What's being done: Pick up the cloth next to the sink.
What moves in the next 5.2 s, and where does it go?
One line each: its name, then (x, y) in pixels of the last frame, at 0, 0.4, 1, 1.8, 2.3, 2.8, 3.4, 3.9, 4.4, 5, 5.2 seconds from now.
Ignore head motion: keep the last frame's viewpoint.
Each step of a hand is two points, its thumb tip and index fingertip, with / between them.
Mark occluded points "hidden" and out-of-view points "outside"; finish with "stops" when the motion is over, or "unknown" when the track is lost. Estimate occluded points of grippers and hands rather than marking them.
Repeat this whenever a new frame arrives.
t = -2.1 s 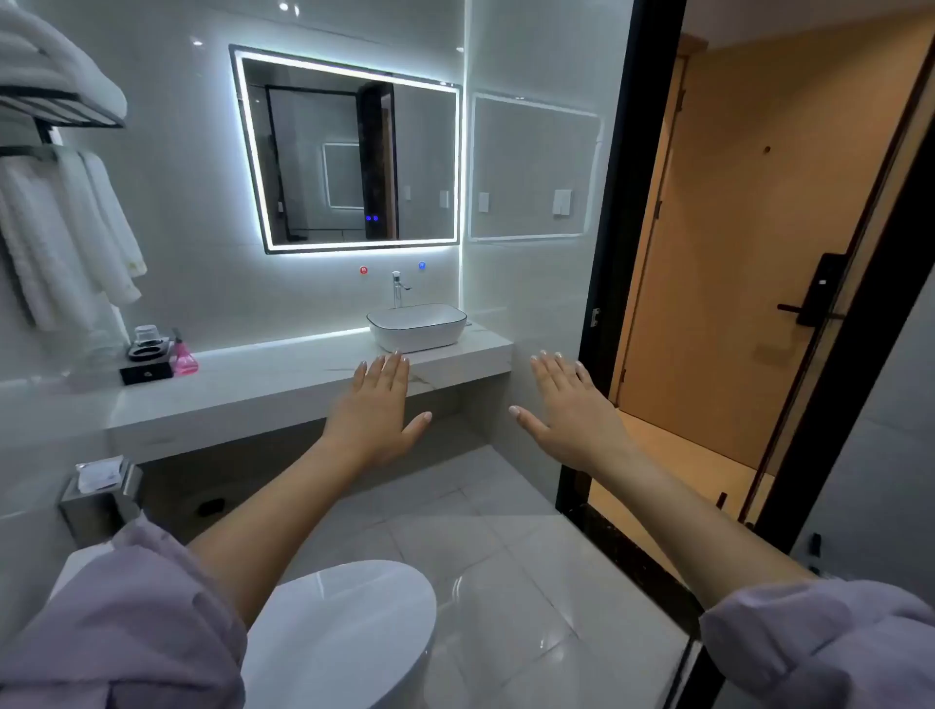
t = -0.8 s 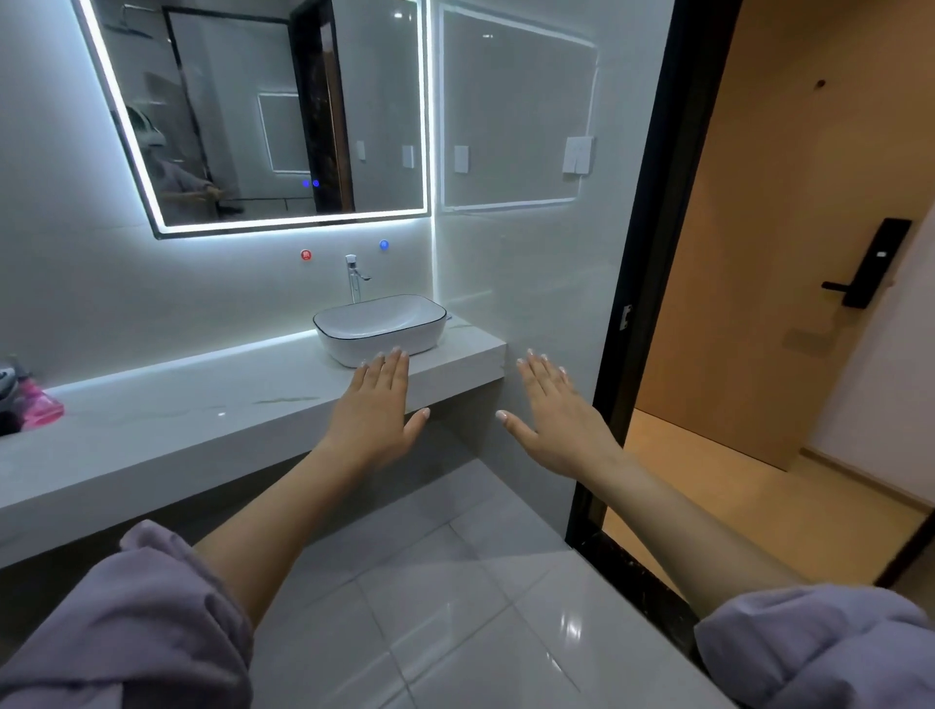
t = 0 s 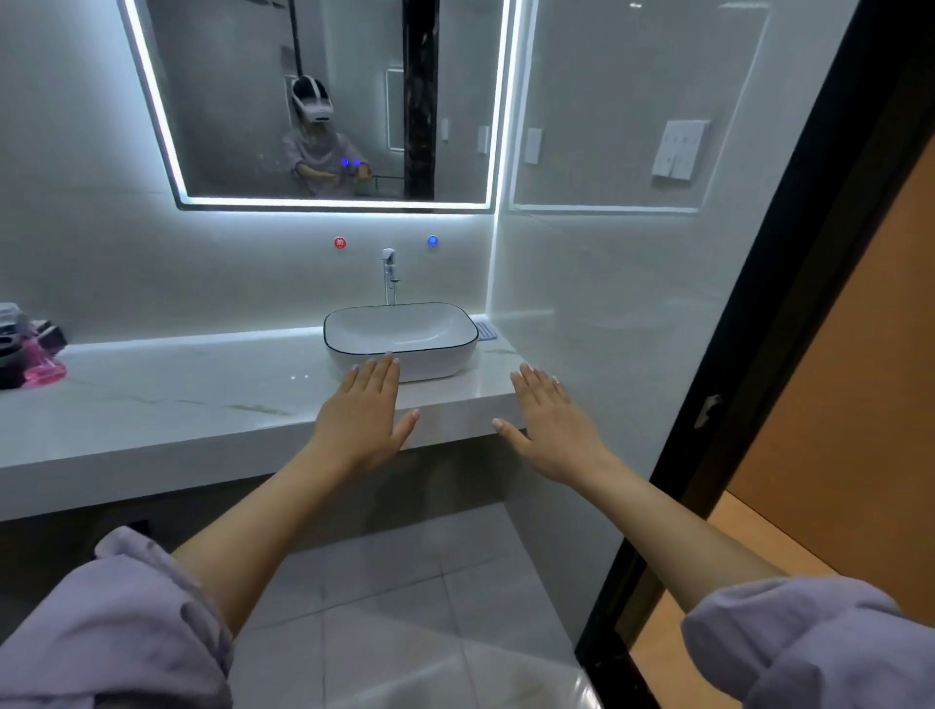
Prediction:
left hand: (417, 401)/(395, 347) (432, 364)/(414, 318) (404, 283)/(391, 251) (421, 264)/(404, 240) (417, 263)/(399, 244) (421, 265)/(405, 249) (453, 281)/(441, 268) (464, 298)/(453, 290) (469, 318)/(461, 315) (470, 329)/(466, 330) (466, 331)/(463, 333)
right hand: (496, 415)/(518, 365) (497, 371)/(514, 328) (462, 286)/(477, 260) (449, 260)/(455, 240) (446, 262)/(449, 245) (449, 266)/(455, 249) (477, 285)/(487, 276) (482, 304)/(494, 301) (479, 322)/(491, 321) (481, 332)/(491, 333) (479, 333)/(488, 334)

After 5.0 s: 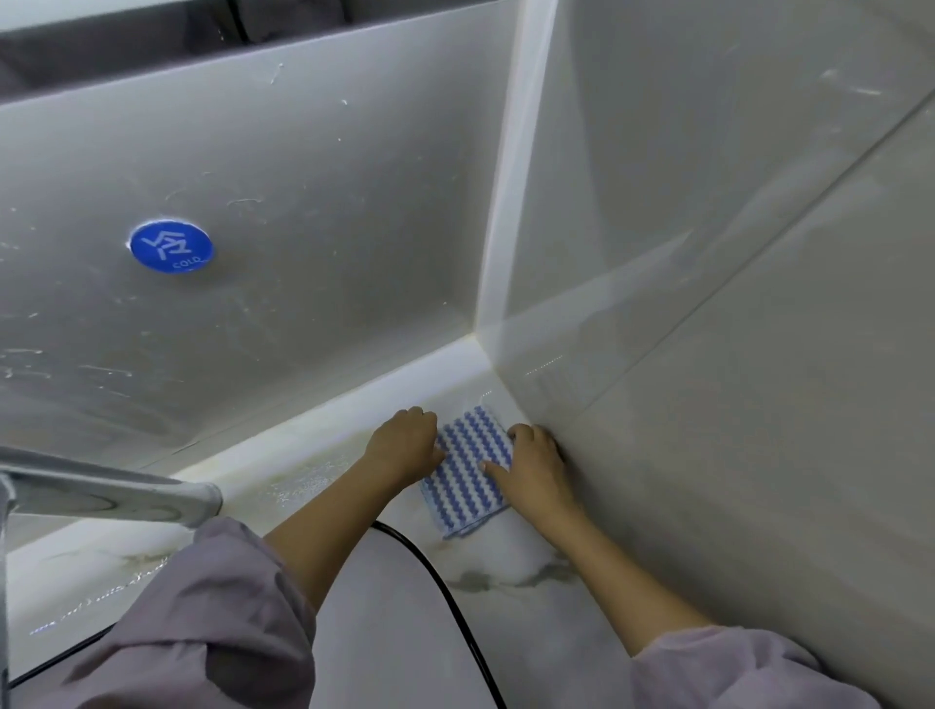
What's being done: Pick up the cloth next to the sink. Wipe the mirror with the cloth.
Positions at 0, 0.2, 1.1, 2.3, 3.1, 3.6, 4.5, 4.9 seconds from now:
blue and white striped cloth: (467, 471) (466, 474) (444, 446) hidden hidden hidden hidden hidden
left hand: (444, 442)/(431, 426) (432, 449)/(424, 444) (400, 404)/(401, 406) unknown
right hand: (482, 459)/(507, 435) (477, 463)/(499, 443) (484, 411)/(485, 396) unknown

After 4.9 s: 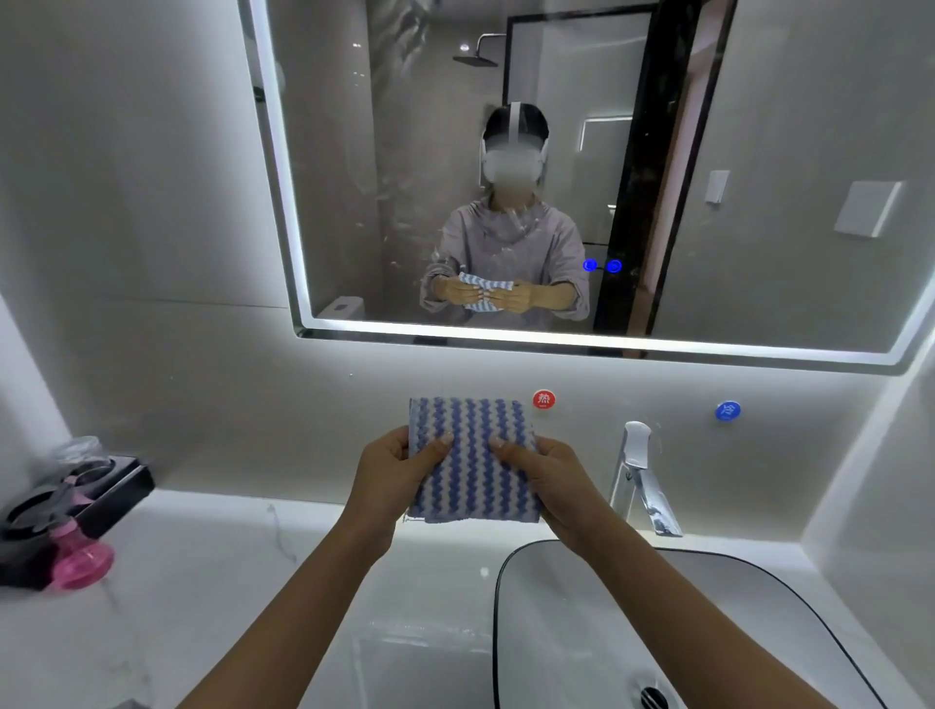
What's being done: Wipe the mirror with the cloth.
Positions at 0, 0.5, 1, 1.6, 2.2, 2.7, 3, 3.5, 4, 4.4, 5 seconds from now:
blue and white striped cloth: (472, 459) (371, 435) (305, 403) (326, 389) (450, 261) (395, 224) (373, 227) (388, 224) (377, 256) (365, 315) (361, 301)
left hand: (446, 436)/(446, 432) (351, 408)/(355, 407) (290, 380)/(297, 380) (298, 357)/(307, 362) (299, 256)/(285, 212) (297, 259)/(281, 214) (308, 268)/(298, 230) (315, 278)/(297, 230) stops
right hand: (489, 441)/(484, 447) (382, 419)/(382, 428) (304, 380)/(315, 391) (348, 353)/(331, 361) (456, 244)/(451, 252) (368, 221)/(386, 215) (347, 245)/(367, 211) (362, 234)/(381, 194) (349, 272)/(364, 231) (340, 337)/(341, 299) (340, 318)/(335, 282)

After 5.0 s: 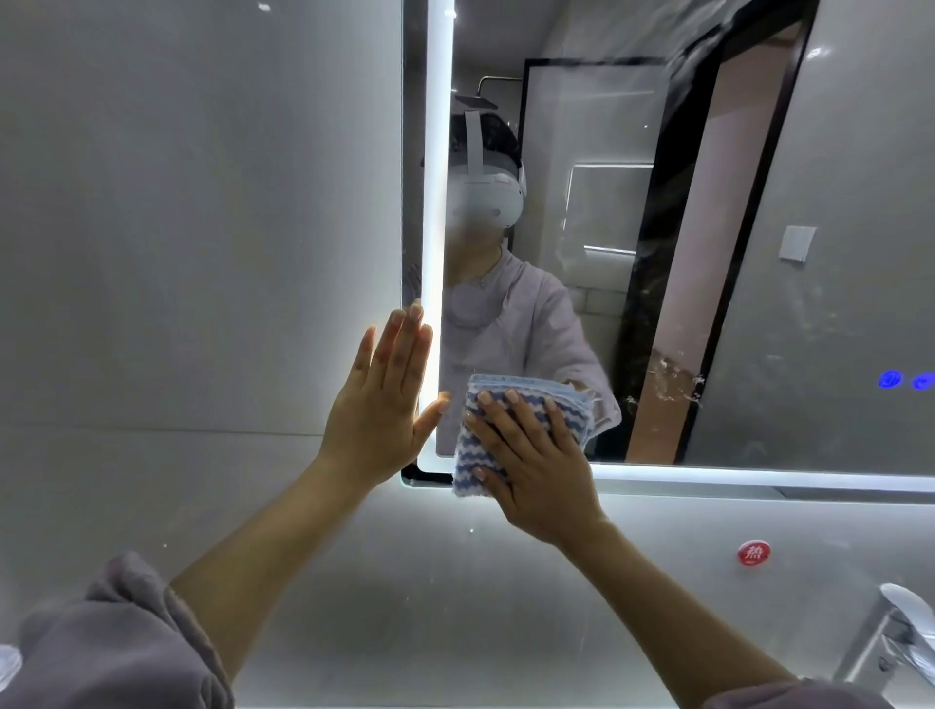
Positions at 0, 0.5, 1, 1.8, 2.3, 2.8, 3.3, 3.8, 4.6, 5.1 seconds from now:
blue and white striped cloth: (522, 431) (528, 251) (521, 296) (516, 450) (515, 453) (663, 467) (607, 473) (482, 482) (592, 480) (597, 480)
right hand: (481, 457)/(478, 401) (473, 277)/(476, 207) (468, 326)/(477, 260) (471, 480)/(481, 424) (475, 482)/(484, 428) (617, 493)/(622, 443) (563, 501)/(560, 450) (452, 516)/(431, 470) (563, 505)/(548, 458) (551, 513)/(560, 453)

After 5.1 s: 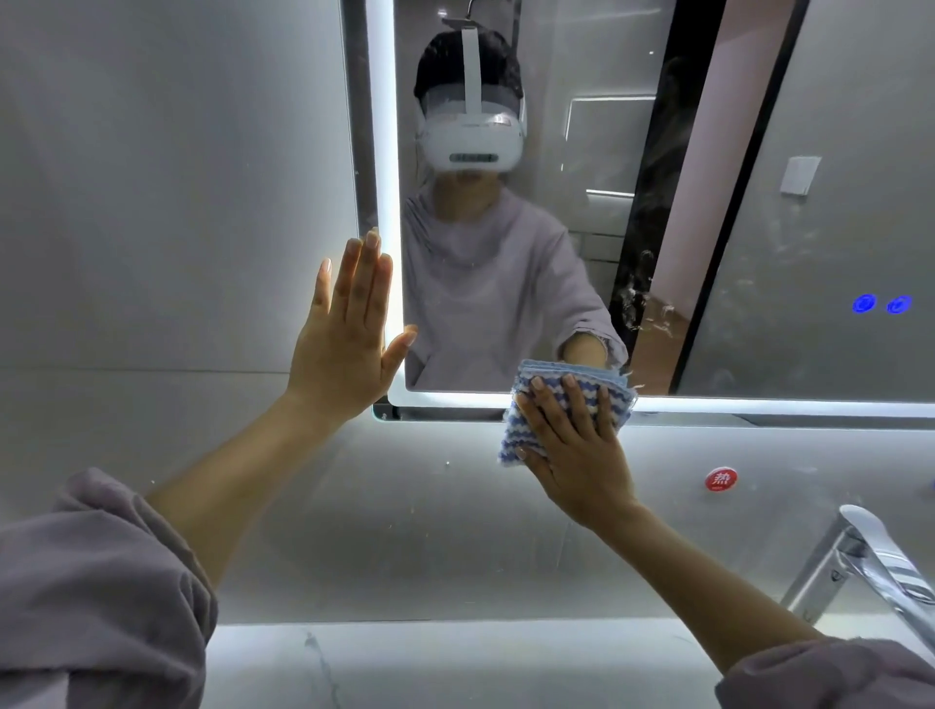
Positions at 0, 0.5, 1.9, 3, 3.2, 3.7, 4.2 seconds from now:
blue and white striped cloth: (567, 411) (526, 404) (657, 382) (568, 316) (661, 309) (709, 314) (527, 308)
right hand: (522, 443)/(529, 385) (478, 437)/(494, 380) (621, 385)/(665, 343) (521, 334)/(537, 272) (615, 319)/(655, 260) (685, 305)/(744, 275) (474, 324)/(515, 261)

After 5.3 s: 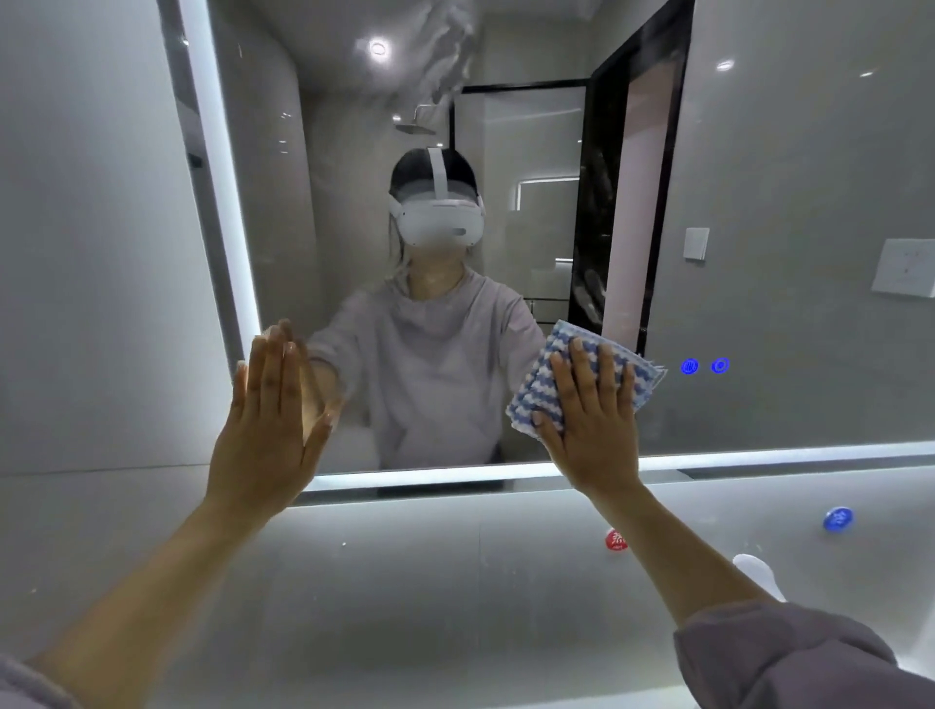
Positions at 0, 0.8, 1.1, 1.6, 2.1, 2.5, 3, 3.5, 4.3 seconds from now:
blue and white striped cloth: (584, 384) (584, 385) (517, 421) (492, 436) (658, 429) (701, 433) (520, 434) (524, 420) (671, 420)
left hand: (336, 409)/(293, 338) (357, 402)/(300, 346) stops
right hand: (538, 404)/(567, 346) (535, 404)/(562, 348) (469, 445)/(488, 390) (450, 463)/(460, 408) (626, 437)/(649, 390) (673, 433)/(717, 405) (474, 462)/(491, 406) (488, 445)/(488, 392) (634, 427)/(662, 386)

